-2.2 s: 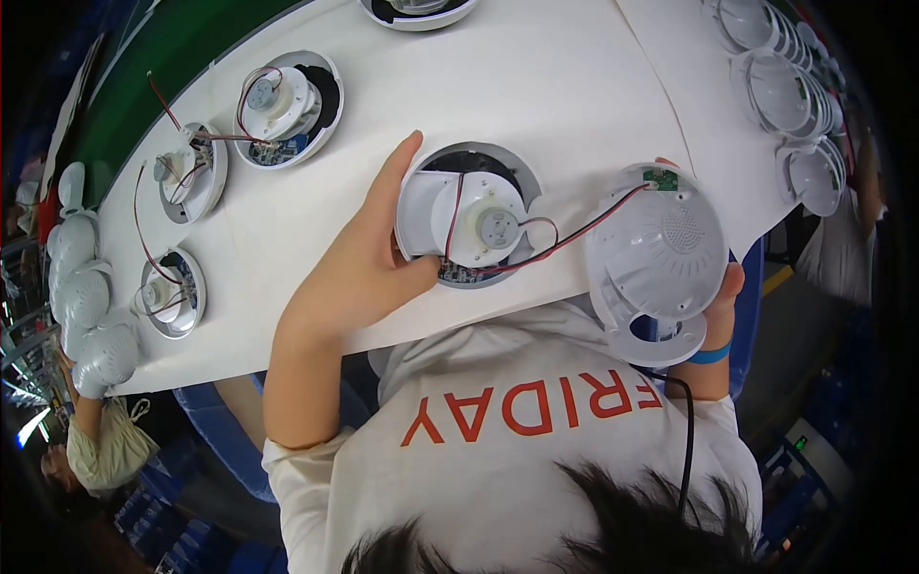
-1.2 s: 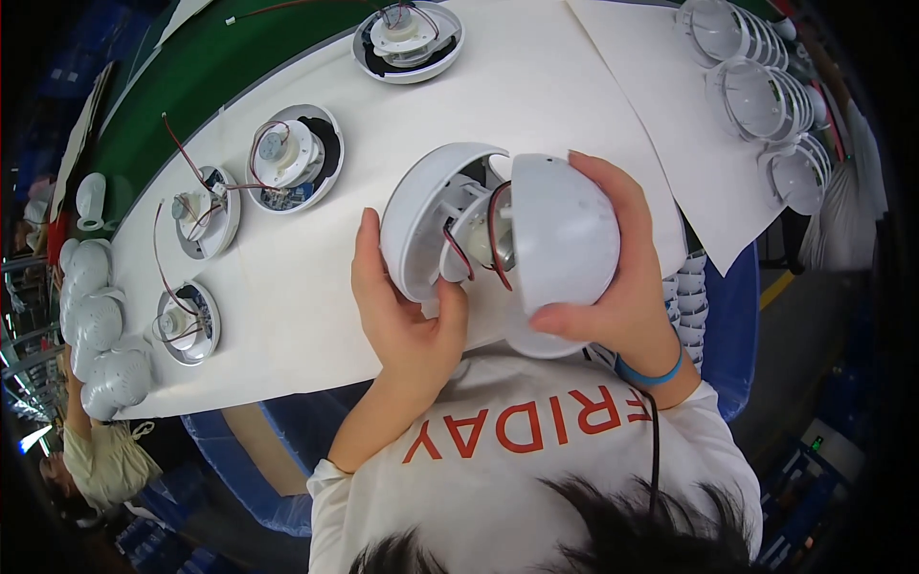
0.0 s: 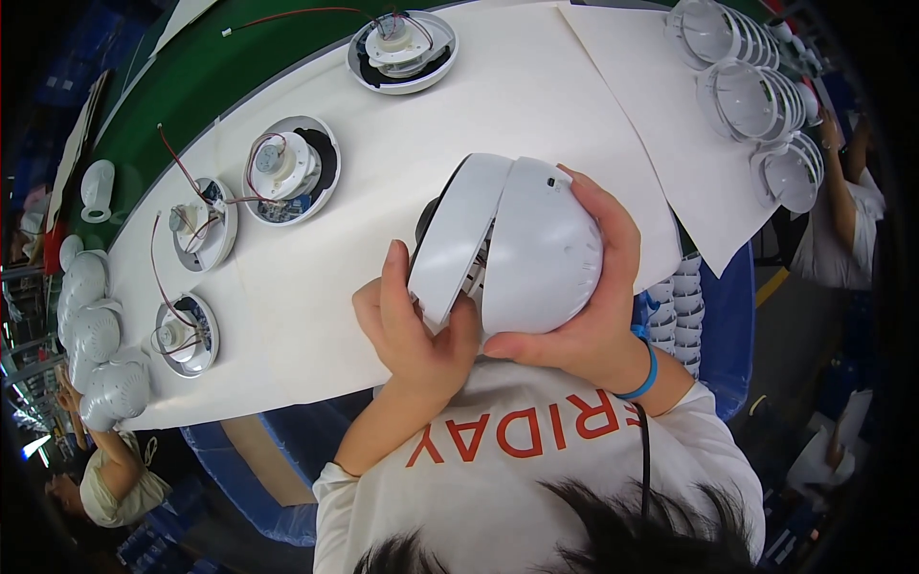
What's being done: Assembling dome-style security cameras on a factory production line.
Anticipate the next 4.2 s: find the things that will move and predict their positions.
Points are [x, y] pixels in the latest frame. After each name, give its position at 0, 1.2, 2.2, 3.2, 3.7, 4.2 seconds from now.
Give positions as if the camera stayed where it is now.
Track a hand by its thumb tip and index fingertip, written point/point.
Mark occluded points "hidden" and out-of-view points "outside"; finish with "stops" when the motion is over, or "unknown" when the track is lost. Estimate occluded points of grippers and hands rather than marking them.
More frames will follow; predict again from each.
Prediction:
camera front half with black face, motor and wires: [457, 241] [464, 235] [477, 277] [480, 254] [476, 270] [460, 254]
white rear dome shell with ring stand: [541, 251] [533, 267] [552, 277] [551, 252] [545, 255] [529, 245]
left hand: [450, 294]/[391, 242] [474, 287]/[404, 254] [482, 380]/[438, 263] [529, 356]/[462, 164] [538, 370]/[450, 171] [511, 340]/[440, 168]
right hand: [492, 349]/[573, 183] [477, 351]/[587, 233] [506, 386]/[577, 232] [544, 326]/[558, 151] [543, 332]/[529, 156] [542, 291]/[507, 159]

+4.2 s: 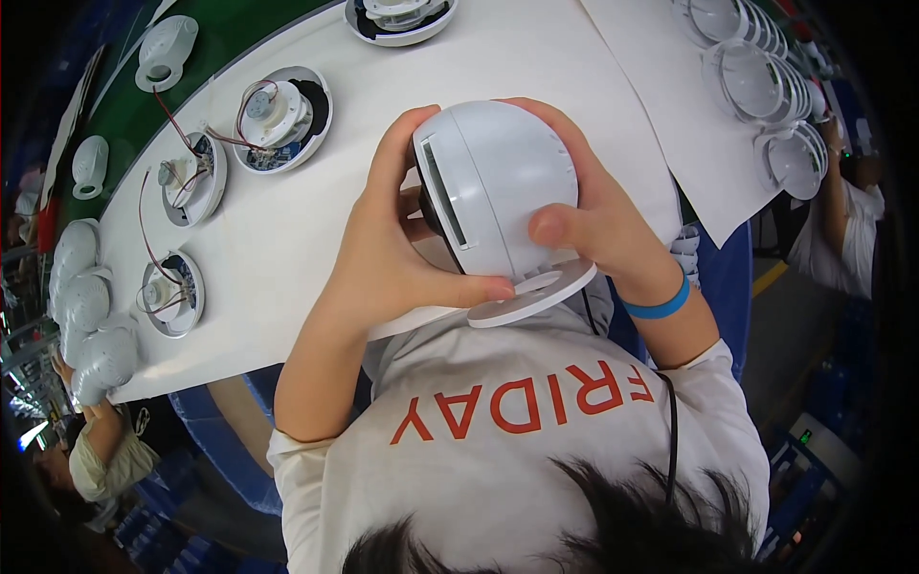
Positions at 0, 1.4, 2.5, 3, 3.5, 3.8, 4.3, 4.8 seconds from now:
camera front half with black face, motor and wires: [449, 198] [437, 220] [394, 211] [403, 197] [402, 191] [391, 196] [435, 205] [445, 205]
white rear dome shell with ring stand: [523, 189] [554, 201] [558, 208] [642, 227] [578, 214] [547, 207] [558, 213] [564, 200]
left hand: [502, 291]/[433, 113] [506, 361]/[408, 97] [402, 348]/[381, 204] [437, 284]/[390, 183] [419, 276]/[361, 173] [435, 259]/[303, 166] [466, 277]/[371, 165] [492, 282]/[357, 158]
right hand: [536, 230]/[503, 107] [640, 305]/[542, 98] [536, 494]/[493, 146] [800, 275]/[768, 147] [623, 358]/[616, 93] [557, 390]/[563, 108] [551, 352]/[560, 108] [573, 333]/[566, 98]

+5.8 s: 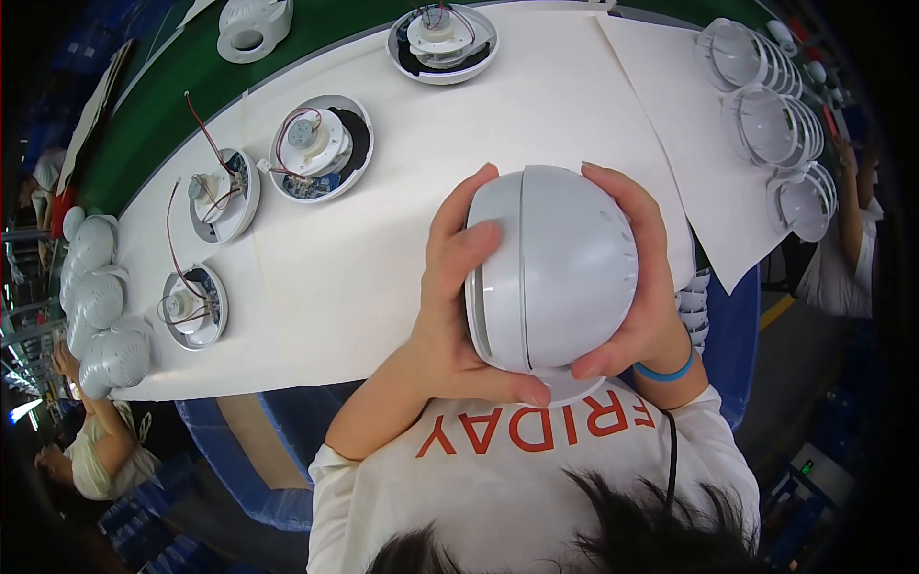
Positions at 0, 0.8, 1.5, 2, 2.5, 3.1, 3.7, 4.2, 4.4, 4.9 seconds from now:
camera front half with black face, motor and wires: [495, 270] [499, 289] [486, 292] [487, 277] [503, 263] [499, 275] [511, 321] [512, 313] [521, 328] [493, 328]
white rear dome shell with ring stand: [577, 265] [589, 289] [571, 290] [563, 262] [575, 253] [568, 287] [577, 278] [578, 272] [582, 277] [555, 282]
left hand: [543, 410]/[484, 213] [561, 425]/[506, 279] [553, 420]/[497, 276] [526, 378]/[486, 172] [544, 376]/[478, 153] [538, 422]/[502, 225] [553, 415]/[460, 259] [544, 387]/[514, 227] [553, 400]/[517, 253] [518, 415]/[455, 246]
right hand: [568, 382]/[593, 171] [569, 409]/[607, 187] [555, 400]/[572, 189] [570, 369]/[550, 161] [582, 353]/[553, 160] [544, 339]/[571, 220] [569, 433]/[585, 205] [587, 392]/[597, 202] [572, 398]/[598, 206] [546, 395]/[576, 209]

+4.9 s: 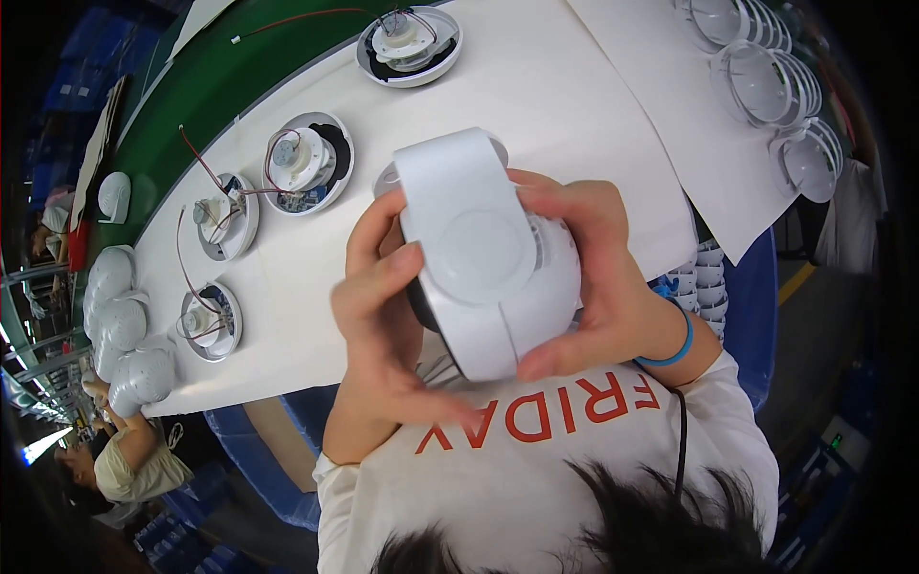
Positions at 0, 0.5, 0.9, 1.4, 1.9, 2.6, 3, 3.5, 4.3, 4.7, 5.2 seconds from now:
camera front half with black face, motor and wires: [459, 316] [469, 321] [472, 290] [545, 124] [567, 142] outside outside outside outside stops
white rear dome shell with ring stand: [520, 265] [526, 273] [515, 246] [503, 125] [523, 70] outside outside outside outside stops
camera front half with black face, motor and wires: [409, 44] [409, 44] [409, 44] [409, 44] [409, 44] [409, 44] [409, 44] [409, 44] [409, 44] [410, 44] [507, 146]
white rear dome shell with ring stand: [754, 83] [754, 83] [754, 83] [754, 83] [754, 83] [754, 83] [754, 83] [754, 83] [749, 106] [736, 120] [724, 124]
left hand: [504, 401]/[401, 241] [515, 387]/[426, 192] [520, 347]/[435, 174] [341, 285]/[307, 155] [523, 236]/[491, 129] unknown
right hand: [526, 379]/[532, 190] [522, 377]/[517, 193] [511, 342]/[508, 164] [646, 90]/[542, 75] [704, 190]/[599, 93] [614, 227]/[616, 133] [589, 222]/[583, 178] [789, 186]/[810, 150] [758, 126]/[778, 81] [742, 168]/[760, 88] [732, 179]/[753, 98]

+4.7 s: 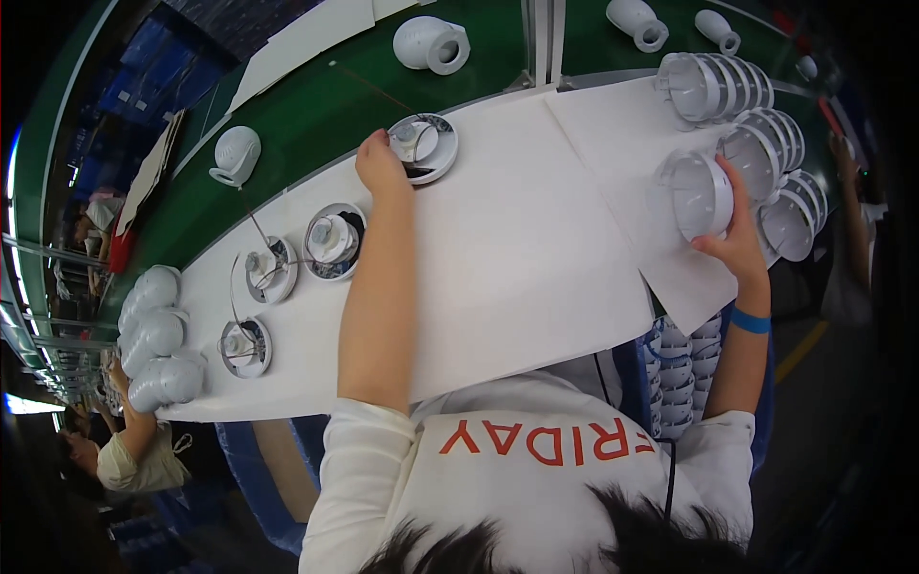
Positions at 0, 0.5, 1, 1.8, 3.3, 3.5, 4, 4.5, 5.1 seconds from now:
camera front half with black face, motor and wires: [421, 148] [484, 241] stops
white rear dome shell with ring stand: [696, 195] [686, 201] [700, 233] [635, 280] [623, 280] [615, 281] [636, 274] [616, 281] [618, 279]
left hand: [379, 135]/[381, 130] [474, 193]/[486, 194] [550, 184]/[543, 156] [593, 245]/[602, 230] [563, 251]/[557, 259] [559, 248]/[551, 258] [590, 245]/[594, 233] [578, 247]/[584, 238] [578, 256]/[587, 239]
right hand: [696, 242]/[720, 157] [686, 253]/[716, 169] [765, 261]/[706, 203] [706, 298]/[610, 245] [621, 350]/[626, 228] [604, 351]/[628, 229] [706, 302]/[611, 232] [670, 315]/[607, 221] [663, 319]/[612, 222]

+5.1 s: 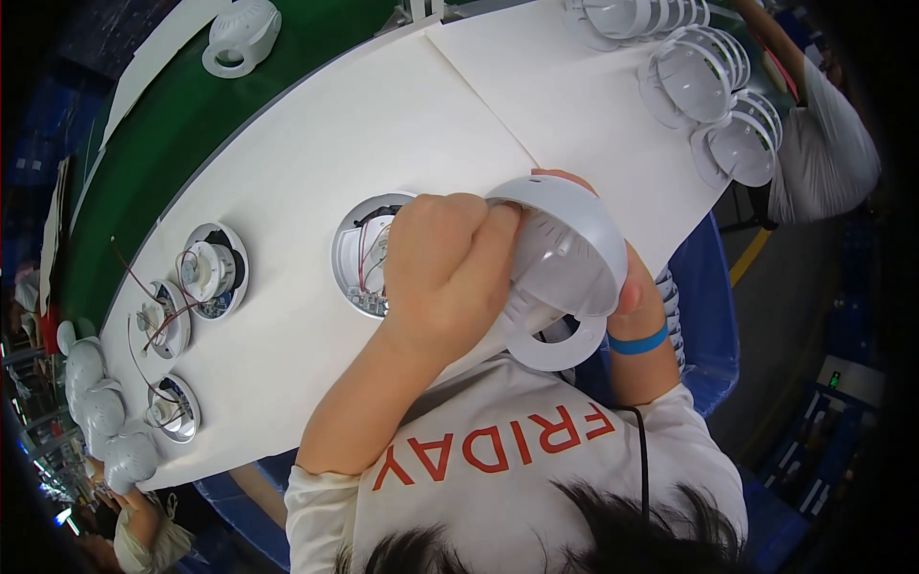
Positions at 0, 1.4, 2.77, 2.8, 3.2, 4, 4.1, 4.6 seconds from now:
camera front half with black face, motor and wires: [373, 255] [418, 257] [383, 248] [384, 250] [385, 252] [405, 257] [400, 254] [394, 249]
white rear dome shell with ring stand: [557, 254] [583, 242] [533, 207] stops
left hand: [497, 232]/[507, 211] [387, 306]/[371, 222] [364, 297]/[342, 245] [372, 300]/[346, 248] [372, 295]/[342, 245] [383, 295]/[361, 245] [380, 292]/[359, 243] [371, 288]/[357, 242]
right hand: [627, 305]/[537, 173] [678, 271]/[590, 214] [504, 327]/[540, 286] [486, 336]/[508, 299] [442, 298]/[445, 286] [451, 316]/[454, 308] [453, 308]/[450, 303] [448, 303]/[440, 293]

